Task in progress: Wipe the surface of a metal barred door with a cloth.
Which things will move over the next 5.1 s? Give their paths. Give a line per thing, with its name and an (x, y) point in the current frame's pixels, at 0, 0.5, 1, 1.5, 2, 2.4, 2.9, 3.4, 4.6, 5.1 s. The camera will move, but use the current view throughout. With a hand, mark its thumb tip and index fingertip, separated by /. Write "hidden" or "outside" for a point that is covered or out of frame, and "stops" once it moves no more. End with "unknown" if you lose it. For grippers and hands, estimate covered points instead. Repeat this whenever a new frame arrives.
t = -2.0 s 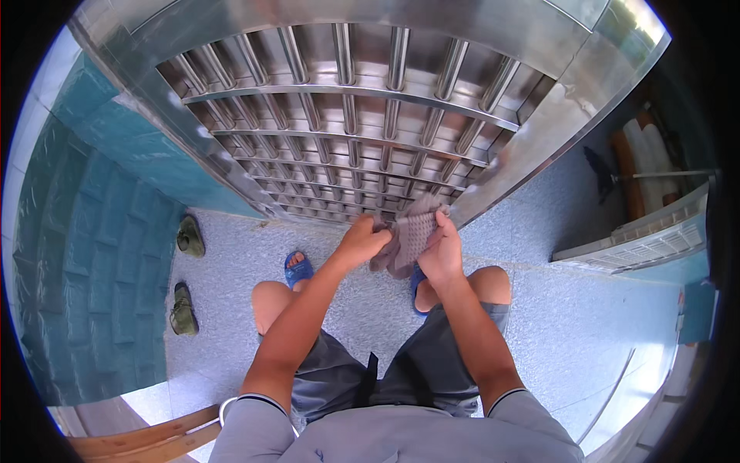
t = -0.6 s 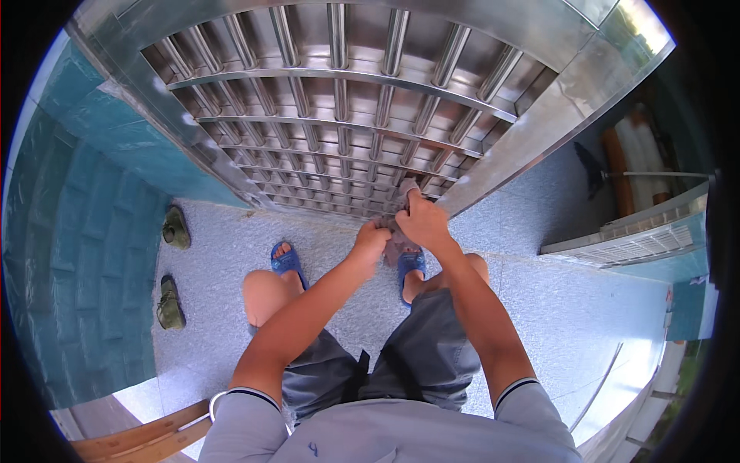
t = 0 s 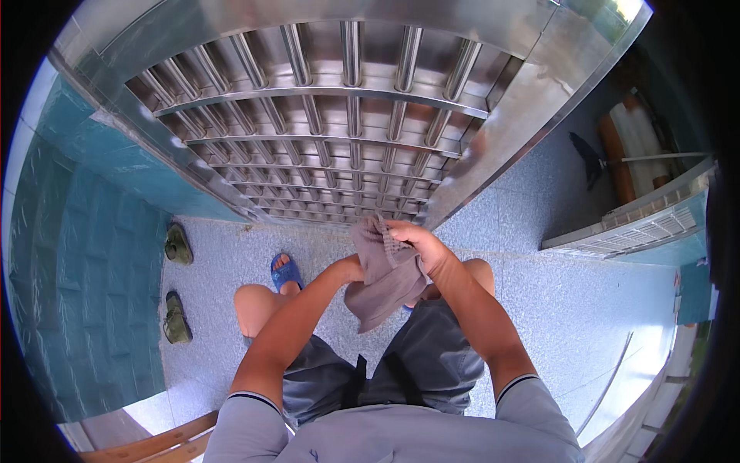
grey-mauve cleaning cloth: (383, 273) (385, 216) (400, 214) (397, 216) (402, 214) (417, 260) (392, 237) (399, 224) (398, 223) (392, 230)
left hand: (394, 269)/(399, 255) (401, 226)/(399, 205) (409, 205)/(411, 198) (398, 198)/(409, 193) (409, 206)/(415, 198) (418, 258)/(424, 248) (377, 221)/(393, 223) (384, 218)/(401, 218) (389, 223)/(397, 220) (382, 223)/(396, 220)
right hand: (394, 230)/(372, 229) (418, 222)/(418, 224) (425, 224)/(423, 222) (425, 223)/(424, 219) (430, 220)/(424, 214) (426, 217)/(420, 219) (425, 220)/(416, 214) (413, 222)/(421, 202) (408, 233)/(416, 221) (414, 217)/(407, 208)

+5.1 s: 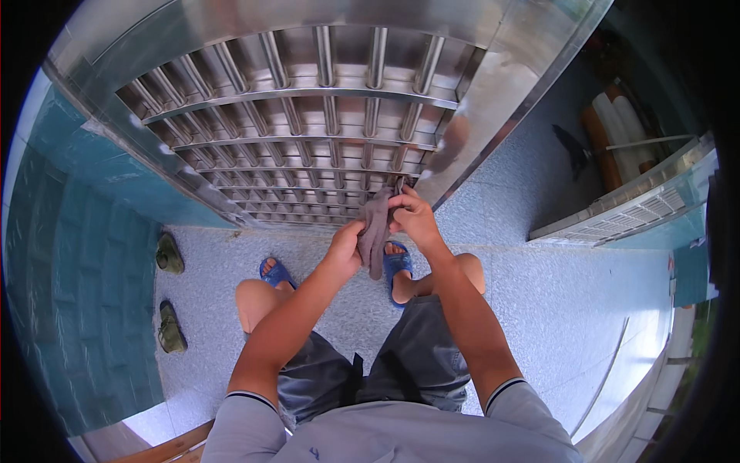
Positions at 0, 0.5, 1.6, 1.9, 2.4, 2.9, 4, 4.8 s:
grey-mauve cleaning cloth: (376, 227) (384, 225) (366, 251) (371, 242) (374, 245) (373, 241) (370, 236) (367, 245)
left hand: (365, 221)/(379, 217) (372, 219)/(385, 216) (368, 238)/(373, 233) (357, 231)/(363, 222) (367, 240)/(372, 234) (369, 242)/(374, 238) (364, 233)/(368, 226) (359, 236)/(364, 230)
right hand: (396, 213)/(388, 204) (395, 212)/(386, 206) (377, 241)/(372, 240) (409, 219)/(402, 212) (385, 225)/(381, 210) (382, 233)/(375, 228) (379, 229)/(374, 207) (374, 230)/(372, 215)

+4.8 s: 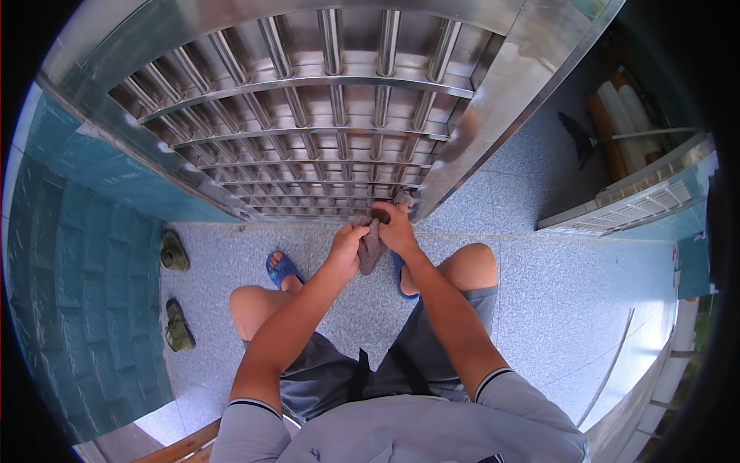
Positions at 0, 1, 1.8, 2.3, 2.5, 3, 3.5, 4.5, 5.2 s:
grey-mauve cleaning cloth: (372, 237) (367, 246) (366, 247) (354, 254) (357, 248) (361, 243) (382, 259) (374, 206) (363, 220)
left hand: (364, 228)/(369, 222) (359, 227)/(352, 222) (353, 236)/(353, 228) (345, 238)/(345, 230) (341, 236)/(340, 225) (328, 226)/(326, 224) (370, 258)/(366, 238) (360, 262)/(364, 241) (355, 264)/(353, 257)
right hand: (379, 221)/(376, 206) (392, 238)/(392, 226) (381, 224)/(382, 221) (360, 257)/(351, 258) (369, 260)/(367, 260) (394, 231)/(382, 226) (389, 232)/(381, 229) (366, 224)/(366, 210) (360, 224)/(359, 219)

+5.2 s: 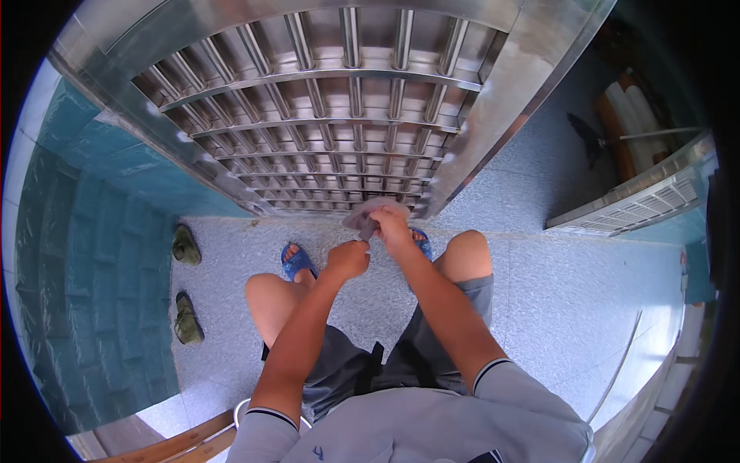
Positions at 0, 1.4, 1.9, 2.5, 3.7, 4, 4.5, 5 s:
grey-mauve cleaning cloth: (375, 214) (394, 203) (387, 203) (394, 212) (377, 196) (378, 195) (361, 204) (387, 196)
left hand: (366, 257)/(365, 250) (401, 195)/(395, 190) (391, 205)/(389, 194) (400, 213)/(400, 203) (381, 186)/(382, 182) (391, 193)/(391, 193) (378, 206)/(373, 198) (402, 196)/(398, 198)
right hand: (371, 217)/(370, 213) (430, 241)/(425, 227) (420, 247)/(416, 234) (414, 247)/(408, 234) (408, 249)/(402, 239) (407, 249)/(401, 239) (403, 251)/(397, 240) (405, 250)/(402, 242)

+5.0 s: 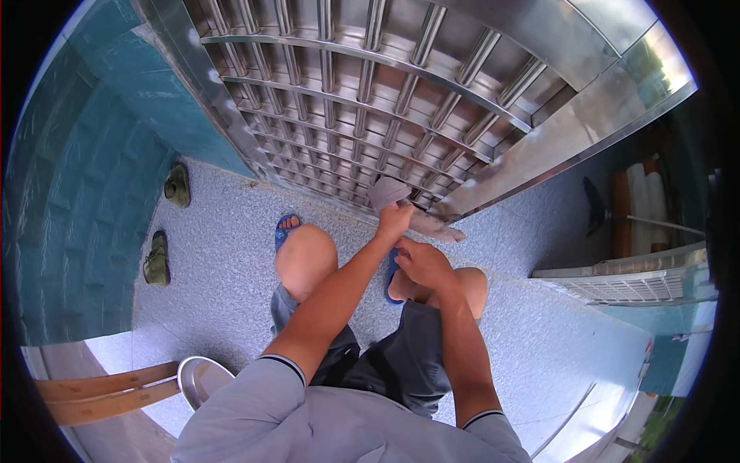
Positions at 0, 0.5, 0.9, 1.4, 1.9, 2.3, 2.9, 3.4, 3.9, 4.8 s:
grey-mauve cleaning cloth: (397, 200) (380, 200) (384, 194) (389, 210) (389, 199) (379, 199) (378, 198) (379, 209) (376, 192) (362, 198)
left hand: (412, 205)/(407, 205) (401, 212)/(393, 206) (401, 214)/(393, 211) (396, 200)/(397, 197) (401, 198)/(401, 195) (393, 214)/(389, 214) (399, 217)/(392, 213) (387, 203)/(385, 204) (384, 186)/(380, 177) (385, 203)/(377, 197)
right hand: (399, 258)/(398, 250) (398, 258)/(396, 246) (399, 260)/(397, 248) (391, 258)/(388, 245) (388, 258)/(386, 247) (389, 257)/(388, 248) (399, 260)/(397, 250) (397, 244)/(398, 229) (389, 246)/(395, 225) (386, 258)/(382, 245)

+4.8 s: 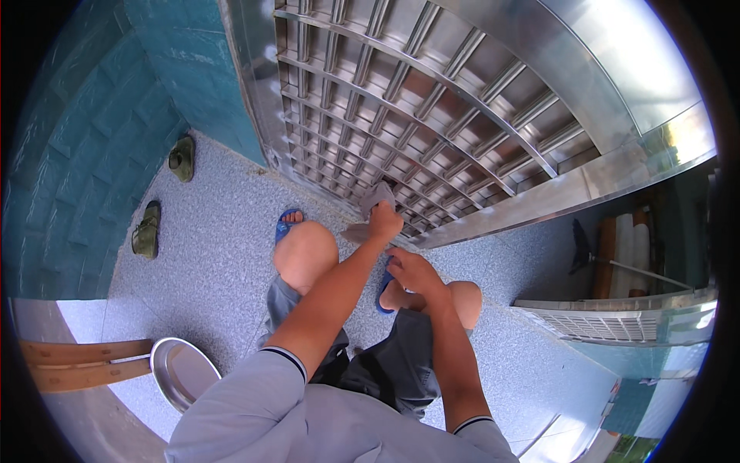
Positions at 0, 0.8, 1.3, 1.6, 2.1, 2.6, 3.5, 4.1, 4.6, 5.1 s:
grey-mauve cleaning cloth: (373, 206) (358, 197) (396, 214) (399, 241) (377, 244) (346, 218) (356, 193) (363, 204) (352, 203) (360, 211)
left hand: (396, 215)/(388, 208) (382, 213)/(373, 210) (396, 204)/(400, 196) (399, 230)/(409, 225) (353, 201)/(367, 205) (318, 172)/(337, 176) (349, 212)/(352, 209) (356, 201)/(365, 211) (346, 197)/(355, 206) (347, 195)/(352, 194)
right hand: (391, 267)/(389, 255) (382, 267)/(379, 253) (385, 261)/(383, 254) (394, 264)/(399, 262) (392, 242)/(386, 238) (381, 222)/(373, 224) (353, 202)/(363, 188) (365, 206)/(369, 194) (358, 202)/(372, 191) (366, 204)/(363, 200)

